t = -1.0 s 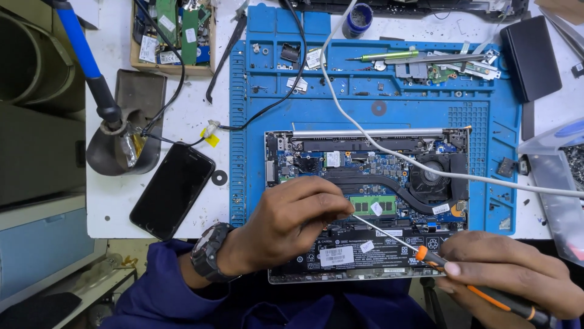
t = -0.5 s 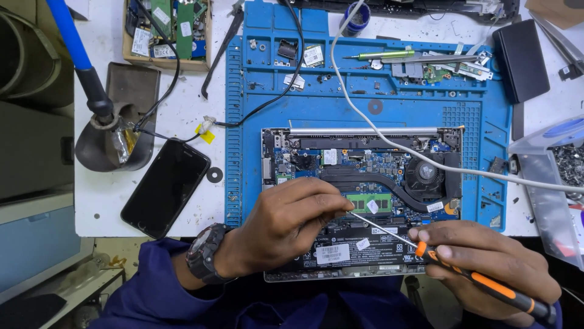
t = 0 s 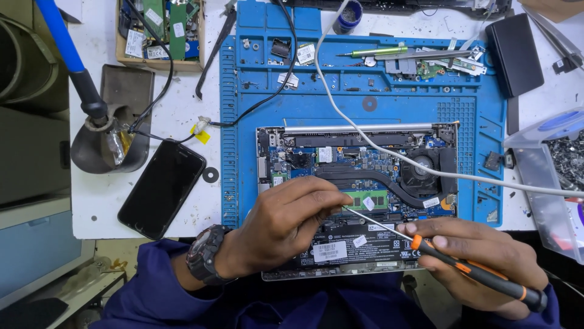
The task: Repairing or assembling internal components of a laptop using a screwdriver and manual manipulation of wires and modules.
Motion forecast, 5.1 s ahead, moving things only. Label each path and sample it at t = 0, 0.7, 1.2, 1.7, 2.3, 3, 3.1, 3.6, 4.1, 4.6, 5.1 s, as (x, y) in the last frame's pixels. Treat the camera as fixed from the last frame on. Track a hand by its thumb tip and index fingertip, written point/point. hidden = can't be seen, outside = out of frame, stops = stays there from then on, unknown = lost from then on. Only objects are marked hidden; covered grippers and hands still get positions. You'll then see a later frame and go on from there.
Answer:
orange and black screwdriver: (444, 258) (438, 234) (411, 227) (336, 153) (341, 148) (341, 145) (344, 145) (324, 156) (332, 158) (325, 152) (320, 150)
thin black antenna wire: hidden (293, 129) (295, 117) (291, 117) (294, 120) stops
left hand: (332, 205)/(349, 197) (315, 167)/(314, 152) (286, 164)/(313, 151) (294, 161)/(308, 155) (298, 159)/(304, 160) (297, 157)/(303, 159) (298, 157)/(305, 158) (299, 159)/(305, 158) (301, 162)/(309, 153) (300, 161)/(311, 152) (293, 169)/(314, 149)
right hand: (423, 263)/(433, 237) (422, 238)/(443, 224) (402, 234)/(398, 218) (332, 155)/(363, 126) (335, 148)/(363, 122) (334, 147)/(362, 120) (336, 146)/(370, 119) (337, 159)/(343, 127) (323, 158)/(347, 136) (314, 164)/(331, 126) (318, 155)/(312, 125)

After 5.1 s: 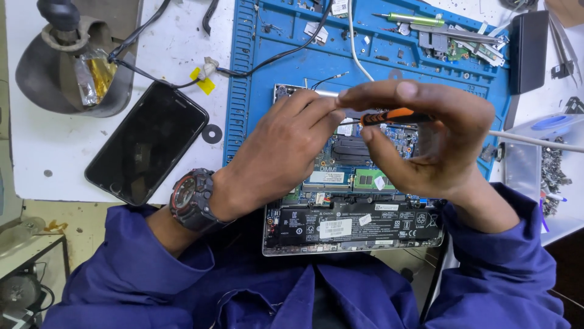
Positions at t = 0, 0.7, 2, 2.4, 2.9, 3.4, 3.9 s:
orange and black screwdriver: (388, 117) (394, 116) (400, 133) (396, 126) (471, 266) (497, 137) (480, 127)
left hand: (314, 136)/(343, 116) (314, 135)/(343, 112) (291, 119)/(330, 82) (284, 114)/(327, 75) (278, 115)/(319, 84) (306, 107)/(329, 81) (301, 112)/(319, 78)
right hand: (368, 122)/(400, 84) (363, 116)/(420, 86) (366, 133)/(446, 114) (367, 127)/(449, 112) (454, 234)/(451, 237) (493, 144)/(502, 131) (491, 155)/(490, 139)

